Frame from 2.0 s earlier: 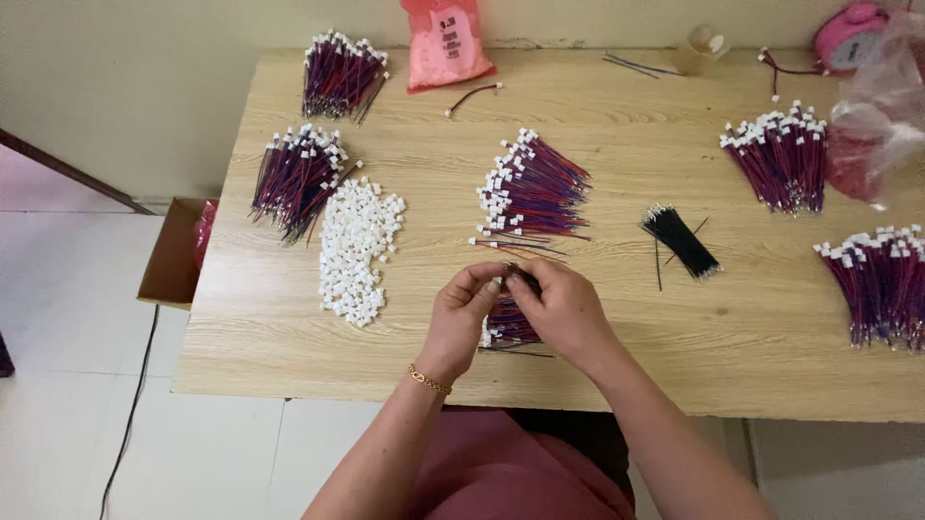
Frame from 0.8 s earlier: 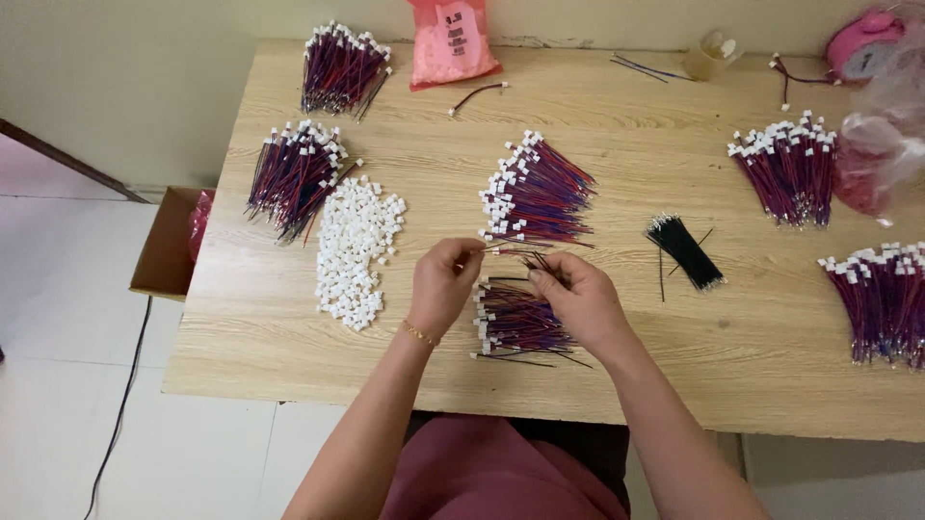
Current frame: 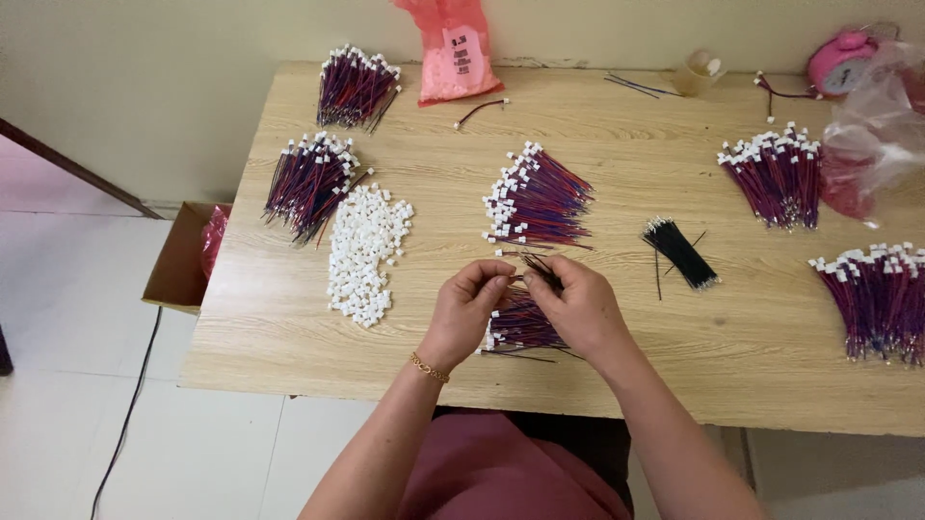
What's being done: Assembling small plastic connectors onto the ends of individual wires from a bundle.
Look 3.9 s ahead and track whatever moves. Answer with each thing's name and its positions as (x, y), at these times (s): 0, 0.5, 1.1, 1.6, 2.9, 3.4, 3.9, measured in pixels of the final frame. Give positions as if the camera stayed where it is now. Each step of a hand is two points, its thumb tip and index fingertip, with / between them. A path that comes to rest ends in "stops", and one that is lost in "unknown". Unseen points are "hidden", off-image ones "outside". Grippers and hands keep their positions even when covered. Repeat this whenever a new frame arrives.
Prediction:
red and blue wires with white connector: (526, 253) (526, 253) (526, 253) (526, 253) (523, 259) (526, 271) (521, 276)

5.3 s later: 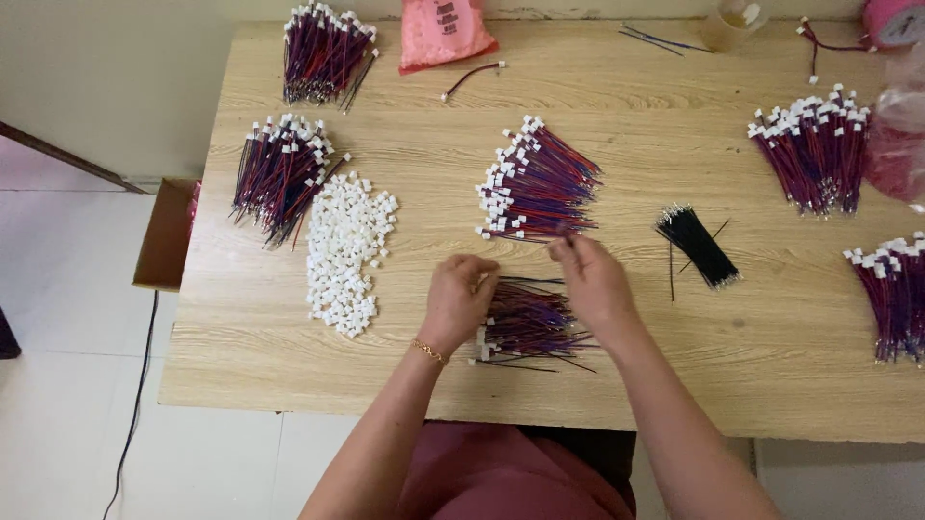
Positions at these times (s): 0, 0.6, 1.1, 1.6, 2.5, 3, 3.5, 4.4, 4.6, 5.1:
small bunch of black wires: (568, 238) (575, 253) (548, 272) (559, 284) (547, 292) (543, 275) (570, 249) (580, 265) (557, 265) (549, 289)
red and blue wires with white connector: hidden (540, 237) (532, 255) (526, 283) (528, 290) (523, 282) hidden hidden hidden hidden
red and blue wires with white connector: hidden hidden hidden hidden hidden hidden (541, 240) (537, 250) (529, 272) (523, 286)
left hand: (496, 275)/(496, 267) (517, 228)/(516, 220) (510, 268)/(515, 252) (511, 283)/(519, 272) (511, 293)/(519, 282) (504, 287)/(511, 278) (521, 240)/(520, 233) (519, 255)/(519, 245) (513, 270)/(516, 256) (507, 286)/(513, 271)
right hand: (559, 242)/(553, 252) (564, 254)/(561, 253) (535, 274)/(534, 265) (539, 289)/(541, 278) (526, 298)/(536, 289) (528, 277)/(531, 275) (562, 250)/(560, 250) (558, 260)/(558, 256) (544, 265)/(547, 256) (533, 293)/(540, 279)

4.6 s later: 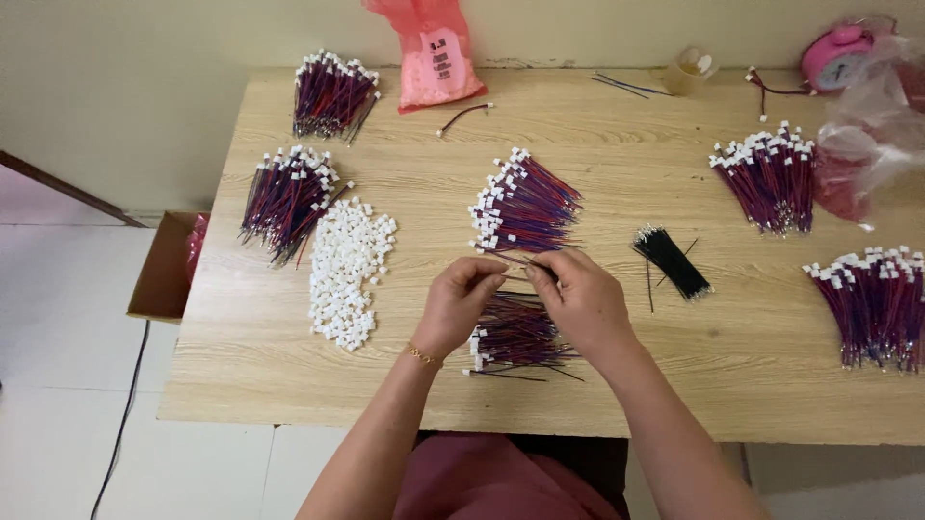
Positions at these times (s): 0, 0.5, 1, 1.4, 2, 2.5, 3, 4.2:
small bunch of black wires: (542, 269) (535, 288) (532, 290) (528, 290) (529, 268) (566, 265) (562, 265) (532, 277)
red and blue wires with white connector: hidden hidden hidden hidden hidden hidden (534, 252) (508, 291)
left hand: (503, 277)/(505, 265) (498, 292)/(503, 279) (500, 296)/(502, 281) (503, 296)/(503, 280) (494, 288)/(498, 281) (516, 245)/(514, 237) (513, 249)/(513, 243) (491, 283)/(503, 278)
right hand: (530, 268)/(533, 262) (521, 291)/(527, 281) (518, 294)/(526, 288) (516, 293)/(524, 288) (522, 279)/(524, 280) (556, 263)/(556, 265) (552, 265)/(548, 256) (517, 292)/(521, 288)

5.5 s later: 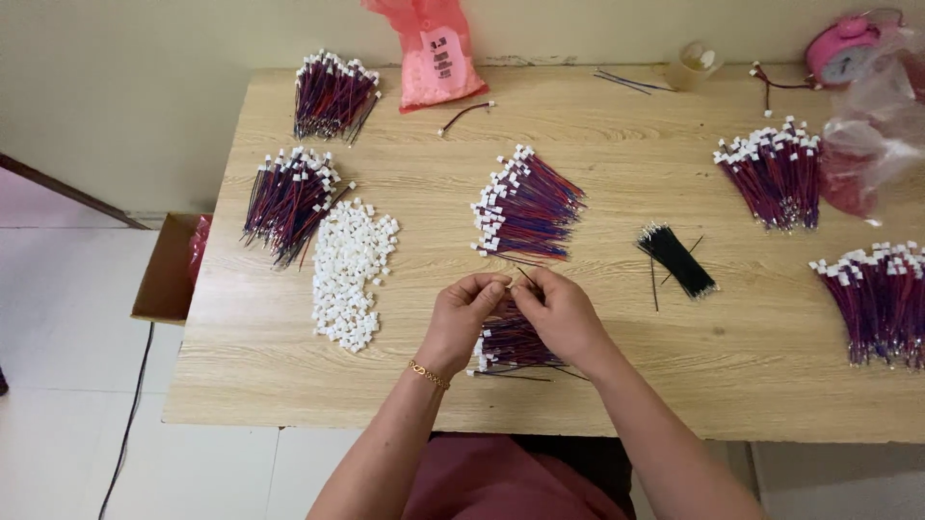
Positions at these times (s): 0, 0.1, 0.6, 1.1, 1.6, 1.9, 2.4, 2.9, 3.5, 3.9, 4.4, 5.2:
small bunch of black wires: (530, 282) (530, 280) (523, 281) (553, 276) (527, 259) (531, 255) (518, 259) (516, 283) (520, 286) hidden hidden hidden
single black wire: (653, 285) (653, 285) (653, 285) (653, 285) (653, 285) (653, 285) (653, 285) (653, 285) (653, 285) (653, 285) (616, 276) (543, 259)
red and blue wires with white connector: hidden hidden hidden hidden hidden (520, 248) (504, 254) (502, 284) (504, 287) (517, 284) hidden hidden
left hand: (502, 283)/(508, 279) (502, 281)/(509, 278) (501, 285)/(508, 281) (486, 303)/(489, 298) (498, 244)/(498, 233) (501, 244)/(499, 240) (487, 259)/(489, 252) (486, 278)/(496, 275) (493, 279)/(500, 276) (498, 281)/(503, 276) (474, 267)/(475, 259) (486, 259)/(485, 253)
right hand: (518, 292)/(518, 295) (518, 294)/(518, 295) (508, 294)/(517, 292) (552, 276)/(547, 287) (524, 269)/(523, 264) (529, 256)/(526, 255) (518, 257)/(517, 255) (510, 291)/(515, 286) (510, 289)/(516, 288) (527, 274)/(527, 271) (650, 260)/(655, 269) (540, 270)/(538, 261)

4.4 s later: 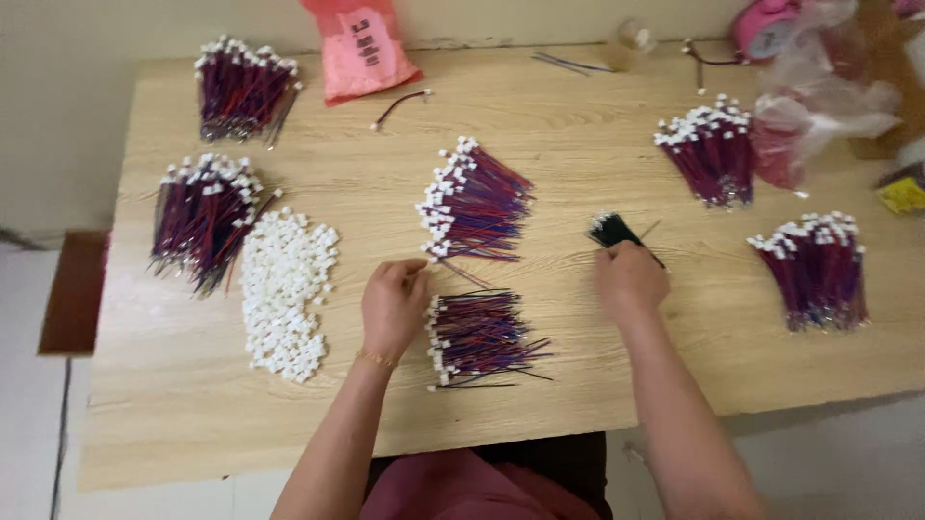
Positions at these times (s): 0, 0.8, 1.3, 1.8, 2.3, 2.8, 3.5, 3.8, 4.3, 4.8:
single black wire: (571, 273) (496, 268) (472, 273) (463, 293) (470, 294) (467, 291) hidden hidden hidden hidden
single black wire: (643, 237) (643, 237) (643, 237) (643, 237) (643, 237) (643, 237) (643, 237) (638, 220) (630, 193) (494, 291)
red and blue wires with white connector: hidden (465, 257) (454, 270) (448, 290) (454, 293) (452, 291) hidden hidden hidden hidden
left hand: (424, 277)/(424, 267) (436, 266)/(434, 261) (433, 275)/(436, 263) (435, 289)/(441, 278) (443, 292)/(445, 283) (441, 291)/(445, 281) (449, 299)/(449, 293) (424, 284)/(422, 275) (429, 254)/(419, 242) (429, 289)/(419, 273)
right hand: (603, 252)/(608, 259) (494, 280)/(491, 269) (474, 276)/(473, 270) (465, 294)/(463, 288) (466, 299)/(475, 300) (457, 295)/(466, 296) (569, 233)/(567, 233) (628, 216)/(638, 220) (635, 193)/(641, 196) (488, 293)/(487, 288)

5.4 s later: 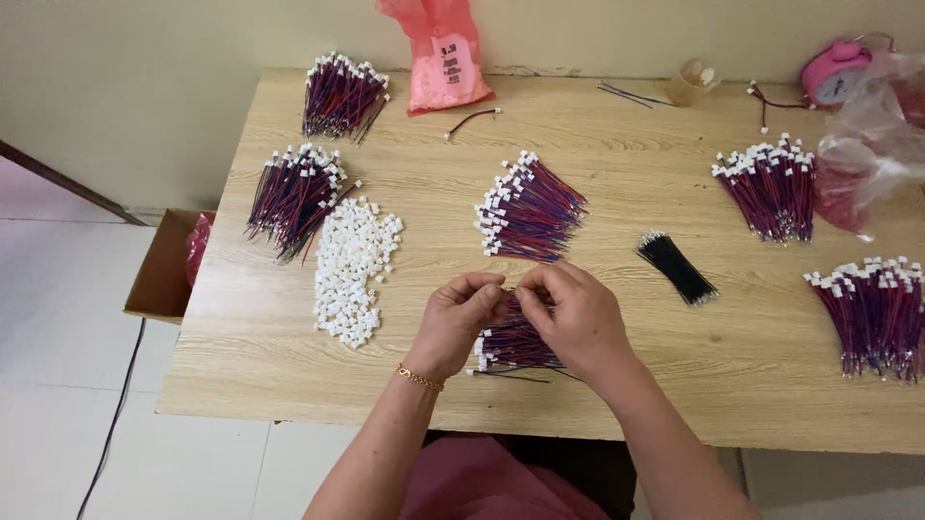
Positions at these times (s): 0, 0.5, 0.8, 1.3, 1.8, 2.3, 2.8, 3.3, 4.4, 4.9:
small bunch of black wires: hidden hidden hidden hidden hidden (665, 258) (700, 223) (632, 236) (560, 305) (566, 266)
left hand: (497, 287)/(501, 279) (490, 279)/(504, 283) (490, 278)/(506, 282) (499, 281)/(507, 287) (490, 285)/(486, 281) (486, 290)/(487, 287) (484, 292)/(483, 284) (501, 263)/(500, 244) (548, 318)/(540, 321) (497, 250)/(497, 242)
right hand: (520, 289)/(523, 288) (517, 291)/(524, 290) (518, 291)/(523, 289) (512, 286)/(518, 285) (661, 252)/(676, 245) (662, 257)/(670, 259) (704, 234)/(702, 230) (638, 235)/(631, 235) (558, 315)/(561, 303) (550, 267)/(547, 276)

